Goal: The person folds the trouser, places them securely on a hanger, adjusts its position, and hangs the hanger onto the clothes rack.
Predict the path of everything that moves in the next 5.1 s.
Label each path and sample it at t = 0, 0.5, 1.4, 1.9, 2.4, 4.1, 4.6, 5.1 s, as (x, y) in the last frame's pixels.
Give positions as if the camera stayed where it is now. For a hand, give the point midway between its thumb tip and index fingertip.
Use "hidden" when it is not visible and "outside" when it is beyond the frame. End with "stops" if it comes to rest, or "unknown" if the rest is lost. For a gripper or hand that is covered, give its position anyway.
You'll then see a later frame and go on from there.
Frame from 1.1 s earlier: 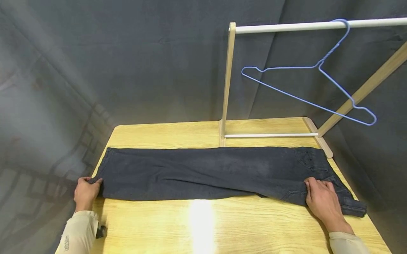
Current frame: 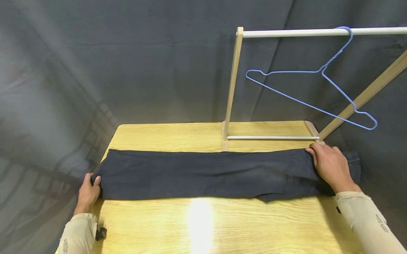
left hand: (94, 177) (96, 177) (95, 178) (99, 166) (101, 162) (126, 169) (158, 162) (169, 156)
right hand: (315, 152) (298, 160) (284, 163) (262, 196) (263, 195) (273, 196) (270, 201) (268, 202)

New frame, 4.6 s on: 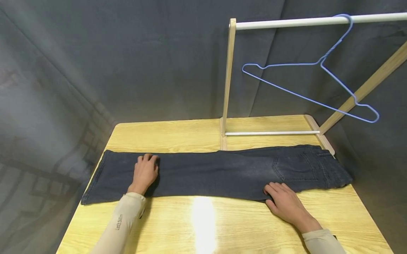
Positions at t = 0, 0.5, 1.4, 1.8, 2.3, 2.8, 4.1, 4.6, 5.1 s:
left hand: (156, 161) (167, 155) (167, 154) (201, 157) (213, 152) (194, 157) (91, 177) (135, 173) (151, 165)
right hand: (269, 199) (267, 200) (268, 203) (269, 204) (267, 206) (267, 205) (273, 209) (272, 206) (275, 209)

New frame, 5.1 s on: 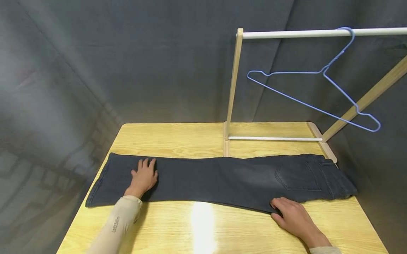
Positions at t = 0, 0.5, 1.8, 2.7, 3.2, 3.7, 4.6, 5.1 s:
left hand: (156, 165) (176, 160) (211, 201) (128, 191) (102, 191) unknown
right hand: (276, 213) (271, 213) (271, 211) (267, 215) (268, 214) (270, 212) (278, 186) (285, 160)

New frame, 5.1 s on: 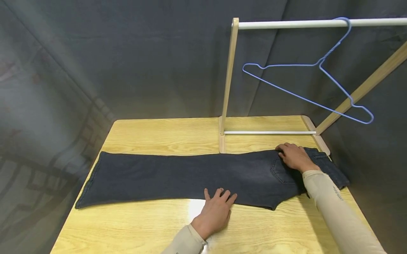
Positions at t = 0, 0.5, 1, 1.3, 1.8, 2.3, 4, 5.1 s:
left hand: (237, 206) (235, 203) (235, 205) (235, 205) (234, 206) (235, 207) (234, 205) (235, 194)
right hand: (280, 154) (293, 154) (294, 160) (294, 160) (304, 162) (317, 162) (305, 157) (253, 190)

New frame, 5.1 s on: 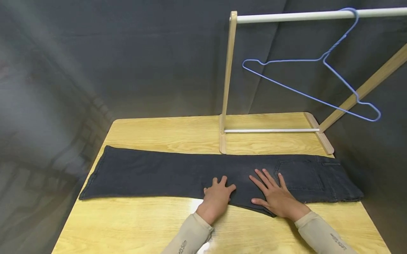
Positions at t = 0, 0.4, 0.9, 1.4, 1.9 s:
left hand: (236, 195) (232, 192) (232, 191) (227, 189) (218, 189)
right hand: (254, 190) (251, 197) (236, 183) (225, 173) (211, 172)

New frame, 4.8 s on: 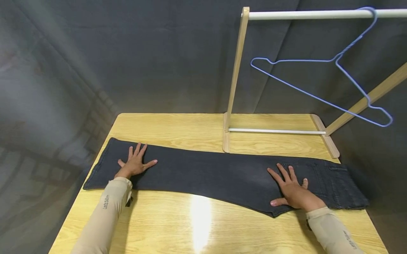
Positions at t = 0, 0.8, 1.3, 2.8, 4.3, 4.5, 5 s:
dark denim trousers: (226, 177) (226, 177) (226, 178) (225, 178) (225, 178) (222, 178) (215, 177)
left hand: (151, 153) (131, 159) (129, 164) (97, 169) (91, 163) (87, 161) (96, 160)
right hand: (272, 188) (273, 188) (273, 189) (268, 198) (262, 203) (256, 201) (246, 198)

